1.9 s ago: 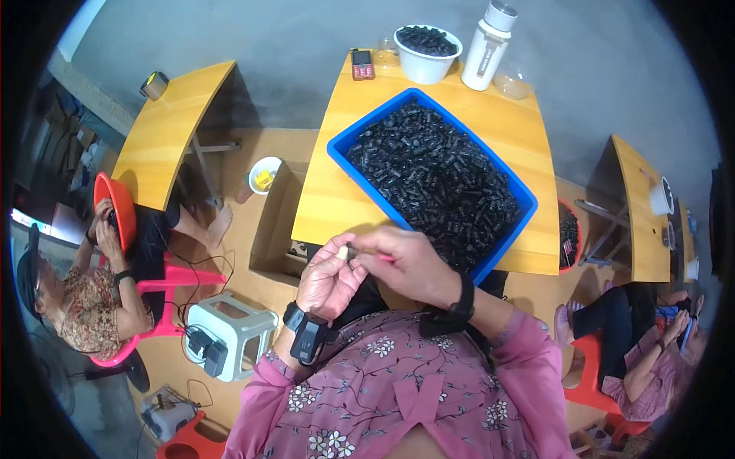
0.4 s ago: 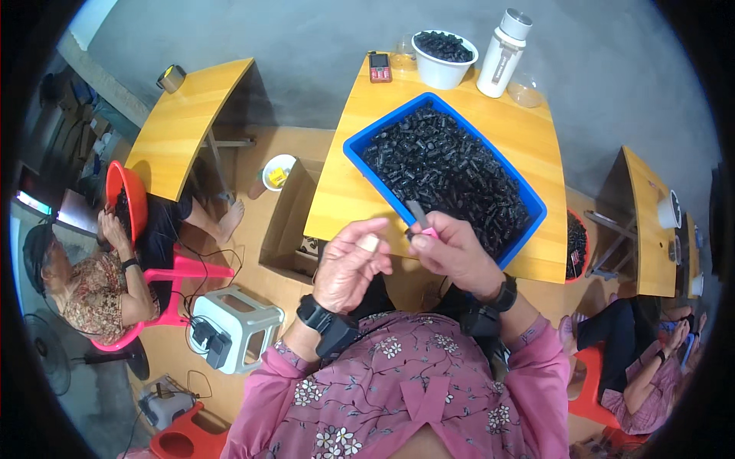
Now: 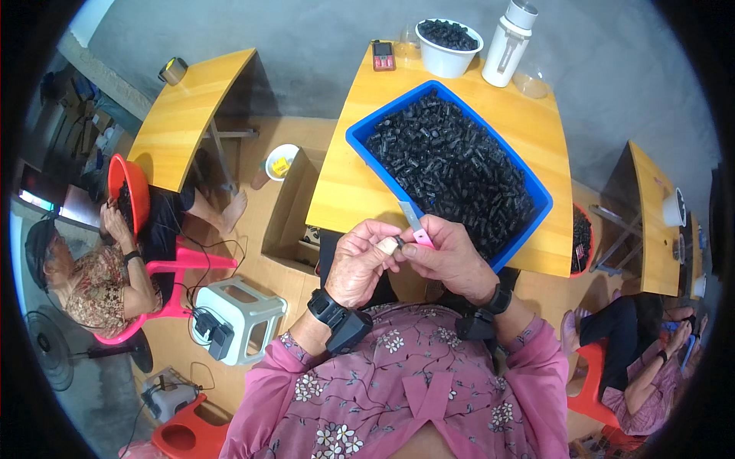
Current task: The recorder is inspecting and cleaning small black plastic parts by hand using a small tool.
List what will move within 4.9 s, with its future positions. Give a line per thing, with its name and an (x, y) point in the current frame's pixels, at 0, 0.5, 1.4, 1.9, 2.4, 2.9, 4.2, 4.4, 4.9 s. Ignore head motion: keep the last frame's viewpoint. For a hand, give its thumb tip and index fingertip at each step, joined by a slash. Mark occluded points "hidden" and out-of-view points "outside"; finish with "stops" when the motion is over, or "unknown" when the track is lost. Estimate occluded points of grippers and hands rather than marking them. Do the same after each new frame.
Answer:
small knife with pink handle: (419, 232) (419, 233) (420, 243) (422, 240) (427, 242) (414, 261) (419, 233) (420, 233) (412, 230)

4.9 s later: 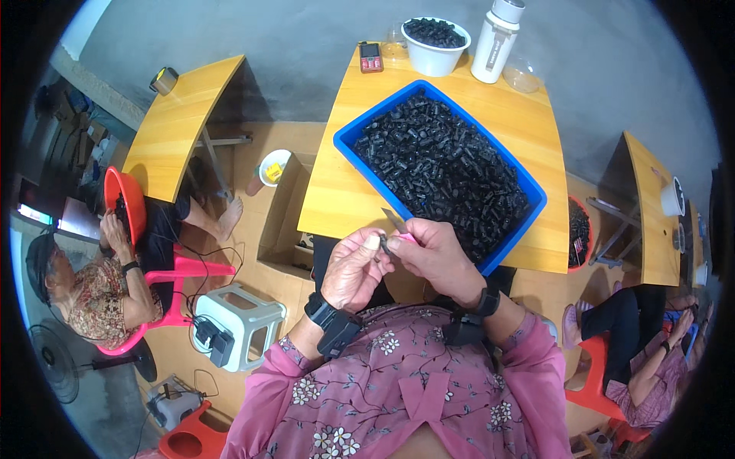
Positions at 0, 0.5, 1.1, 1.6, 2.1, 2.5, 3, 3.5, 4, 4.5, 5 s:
small knife with pink handle: (403, 233) (410, 232) (412, 237) (408, 245) (408, 248) (398, 244) (388, 252) (386, 254) (385, 254) (383, 252) (383, 249)
left hand: (371, 236)/(382, 234) (374, 236)/(383, 233) (375, 239)/(383, 234) (371, 235)/(381, 236) (372, 231)/(381, 233) (365, 230)/(375, 228) (364, 234)/(375, 231) (366, 235)/(373, 232) (364, 230)/(376, 233) (363, 241)/(367, 236) (362, 237)/(368, 233)
right hand: (393, 244)/(394, 251) (398, 245)/(395, 246) (392, 252)/(404, 243) (389, 255)/(398, 244) (390, 257)/(396, 246) (403, 252)/(397, 242) (391, 261)/(391, 248) (390, 265)/(389, 248) (390, 265)/(388, 250) (391, 261)/(388, 248) (393, 255)/(387, 246)

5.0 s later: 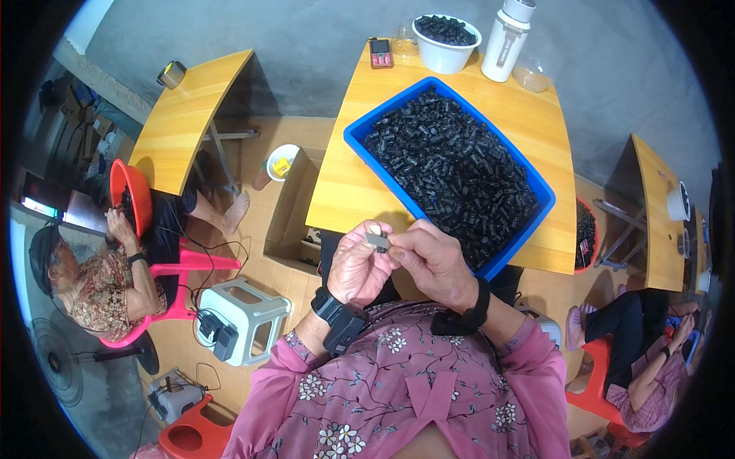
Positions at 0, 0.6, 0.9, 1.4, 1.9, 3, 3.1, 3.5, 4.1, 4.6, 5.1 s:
small knife with pink handle: (392, 244) (399, 256) (384, 267) (400, 259) (389, 280) (474, 171) (471, 173) (455, 200) (426, 235) (433, 228) (428, 232)
small black plastic part: hidden hidden hidden hidden hidden hidden hidden (430, 213) (410, 236) (407, 232) (411, 237)
left hand: (371, 233)/(377, 228) (369, 228)/(381, 228) (361, 230)/(372, 233) (366, 227)/(378, 231) (359, 232)/(372, 234) (275, 231)/(280, 229) (273, 229)/(277, 228) (349, 218)/(363, 211) (391, 230)/(399, 231) (391, 235)/(396, 229) (396, 242)/(400, 236)
right hand: (401, 250)/(395, 242) (393, 259)/(392, 241) (389, 263)/(385, 254) (393, 262)/(392, 249) (393, 273)/(385, 265) (478, 176)/(479, 170) (476, 177)/(478, 172) (438, 215)/(439, 202) (409, 244)/(414, 235) (414, 238)/(416, 225) (414, 240)/(418, 229)

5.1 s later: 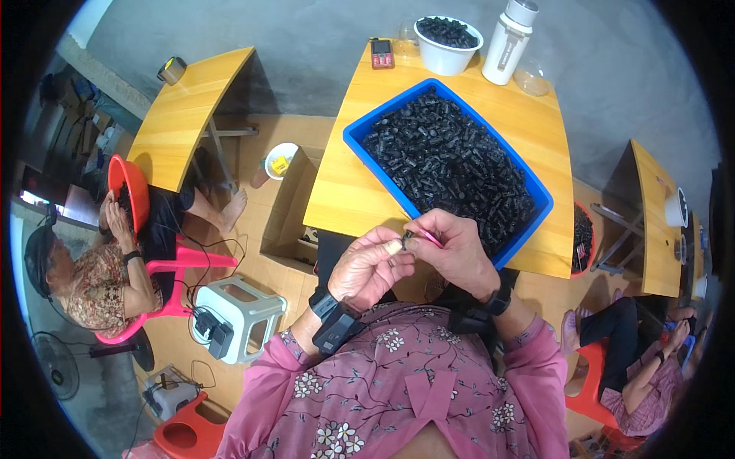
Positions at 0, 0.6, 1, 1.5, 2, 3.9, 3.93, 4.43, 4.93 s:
small knife with pink handle: (424, 234) (417, 237) (411, 251) (411, 248) (408, 247) (401, 245) (401, 245) (410, 235) (406, 261)
right hand: (409, 242)/(414, 231) (422, 246)/(421, 236) (412, 259)/(416, 246) (416, 257)/(417, 247) (416, 256)/(415, 247) (413, 254)/(407, 241) (413, 253)/(407, 240) (415, 244)/(414, 233) (408, 259)/(403, 245)

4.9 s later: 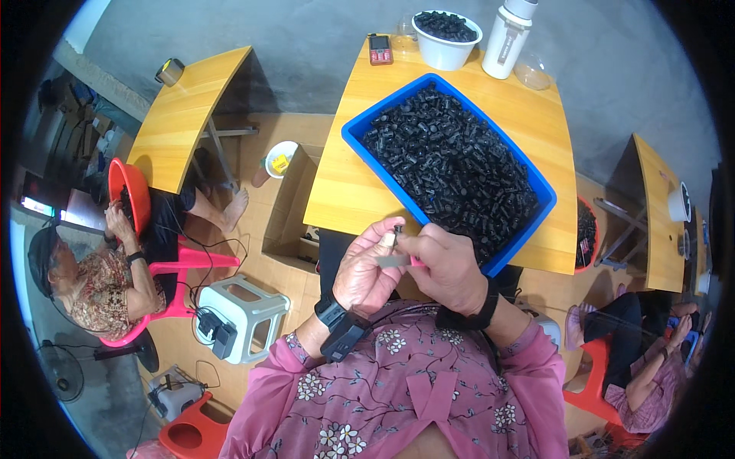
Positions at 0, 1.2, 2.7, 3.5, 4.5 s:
small knife with pink handle: (408, 260) (425, 242) (406, 251) stops

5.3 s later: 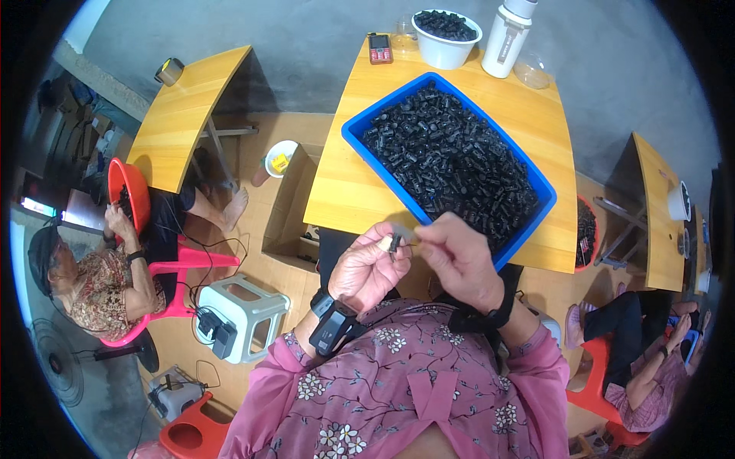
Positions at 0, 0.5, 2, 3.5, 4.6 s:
small knife with pink handle: (418, 239) (405, 246) (412, 233) (462, 174) (439, 217)
left hand: (382, 241)/(392, 229) (383, 242)/(391, 227) (385, 236)/(394, 220) (271, 223)/(279, 217) (393, 233)/(400, 229)
right hand: (425, 249)/(422, 232) (414, 257)/(409, 242) (416, 238)/(414, 231) (461, 185)/(467, 179) (426, 234)/(420, 236)

